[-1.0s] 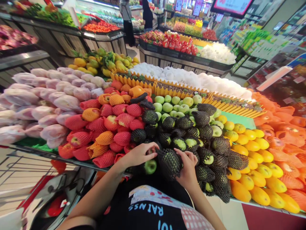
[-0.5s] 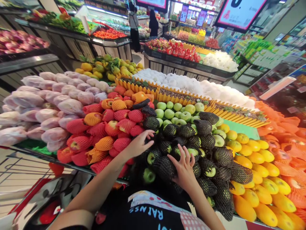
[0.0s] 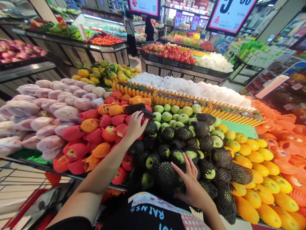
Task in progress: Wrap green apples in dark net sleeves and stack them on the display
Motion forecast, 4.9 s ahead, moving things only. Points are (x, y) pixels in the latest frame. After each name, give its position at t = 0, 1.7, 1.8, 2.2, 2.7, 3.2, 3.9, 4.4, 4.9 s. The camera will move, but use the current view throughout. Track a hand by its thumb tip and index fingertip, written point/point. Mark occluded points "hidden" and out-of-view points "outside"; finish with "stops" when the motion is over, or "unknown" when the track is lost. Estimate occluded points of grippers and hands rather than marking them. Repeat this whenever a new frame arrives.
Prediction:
green apple: hidden hidden (167, 119) (170, 147) (167, 162) (158, 150) (149, 156) (168, 171) (152, 161)
dark net sleeve: (135, 109) hidden (226, 200) (217, 187) (204, 186) (165, 186) (221, 168) (249, 167) (170, 175)
left hand: (147, 120)/(146, 115) (183, 125)/(175, 119) (180, 122)/(172, 115) (170, 157)/(174, 142) (168, 175)/(174, 154) (164, 159)/(163, 141) (155, 165)/(150, 147) (166, 179)/(173, 161) (164, 187)/(171, 161)

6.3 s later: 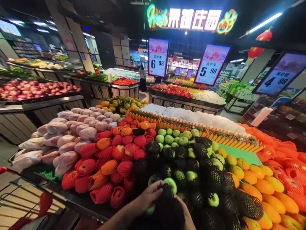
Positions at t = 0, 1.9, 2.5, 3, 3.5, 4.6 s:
green apple: (152, 206) (172, 213) (171, 204) (175, 202) (164, 195) (167, 188)
dark net sleeve: (167, 210) (172, 211) (173, 204) (175, 202) (164, 197) (167, 188)
left hand: (164, 189)/(165, 191) (169, 192)/(166, 196) (163, 194)/(165, 179) (166, 199)/(169, 183) (166, 202)/(166, 180) (168, 194)/(168, 178)

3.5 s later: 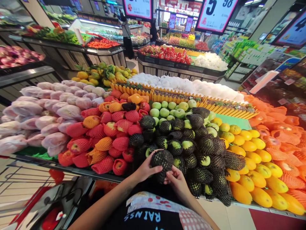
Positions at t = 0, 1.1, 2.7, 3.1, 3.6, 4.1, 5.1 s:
green apple: (162, 163) (164, 156) (175, 146) stops
dark net sleeve: (162, 164) (164, 156) (175, 146) stops
green apple: (156, 121) (156, 121) (166, 112) (168, 110) (185, 144) (184, 144) (189, 159)
dark net sleeve: hidden hidden (217, 177) (210, 162) (200, 169) (196, 181) (202, 174)
left hand: (163, 170)/(162, 152) (165, 162)/(164, 150) (172, 111)/(170, 108) (169, 117)/(167, 104) (184, 155)/(188, 136) (183, 155)/(185, 136) (191, 180)/(193, 178)
right hand: (167, 174)/(164, 168) (174, 167)/(172, 169) (207, 176)/(208, 173) (204, 166)/(211, 159) (203, 164)/(207, 169) (201, 171)/(203, 175) (203, 175)/(206, 168)

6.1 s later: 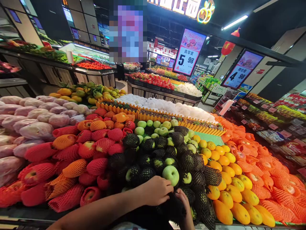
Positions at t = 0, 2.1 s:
left hand: (169, 198)/(169, 194) (171, 206)/(165, 210)
right hand: (176, 196)/(176, 197) (191, 193)/(186, 192)

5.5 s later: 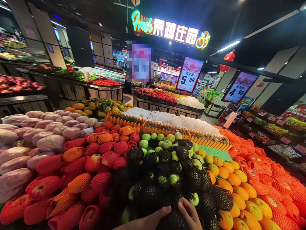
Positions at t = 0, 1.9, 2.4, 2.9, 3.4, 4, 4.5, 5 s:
green apple: (173, 218) (167, 214) (182, 228) (167, 181) (151, 136) (153, 144) stops
dark net sleeve: (173, 217) (167, 213) (182, 229) (166, 181) (151, 136) (153, 144) stops
left hand: (171, 204)/(182, 212) (170, 192)/(162, 198) outside/(185, 206) (167, 197)/(166, 166) (154, 140)/(148, 134) (158, 139)/(151, 137) (132, 159)/(133, 153) (122, 183)/(124, 175)

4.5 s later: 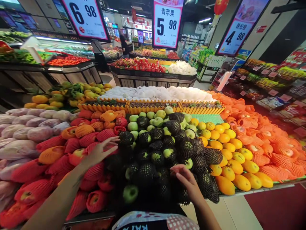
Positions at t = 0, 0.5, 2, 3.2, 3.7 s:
left hand: (117, 146)/(119, 139) (111, 171)/(114, 163) unknown
right hand: (177, 173)/(174, 169) (193, 148)/(197, 140) unknown

